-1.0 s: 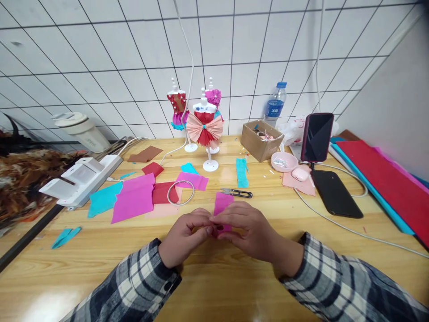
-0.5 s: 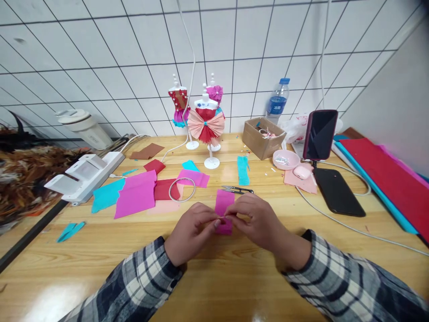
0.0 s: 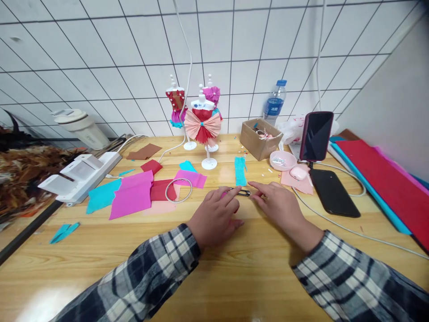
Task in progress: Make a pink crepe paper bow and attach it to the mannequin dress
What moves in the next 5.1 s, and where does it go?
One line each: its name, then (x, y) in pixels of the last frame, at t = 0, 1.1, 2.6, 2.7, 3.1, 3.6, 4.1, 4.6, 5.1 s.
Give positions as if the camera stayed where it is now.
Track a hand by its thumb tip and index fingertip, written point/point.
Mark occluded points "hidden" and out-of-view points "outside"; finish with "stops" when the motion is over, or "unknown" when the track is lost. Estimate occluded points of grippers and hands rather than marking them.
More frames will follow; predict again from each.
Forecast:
magenta-pink crepe paper strip: hidden (224, 212) (212, 201) (212, 201) (211, 200) (213, 200) stops
left hand: (241, 224)/(235, 215) (230, 213)/(231, 214) (213, 221)/(214, 225) (212, 220)/(215, 223) (212, 219)/(213, 222) (212, 218)/(213, 221) (212, 218)/(215, 219) stops
right hand: (253, 197)/(249, 186) (250, 200)/(249, 178) (219, 220)/(220, 225) (219, 220)/(220, 223) (219, 220)/(220, 224) (222, 217)/(222, 223) stops

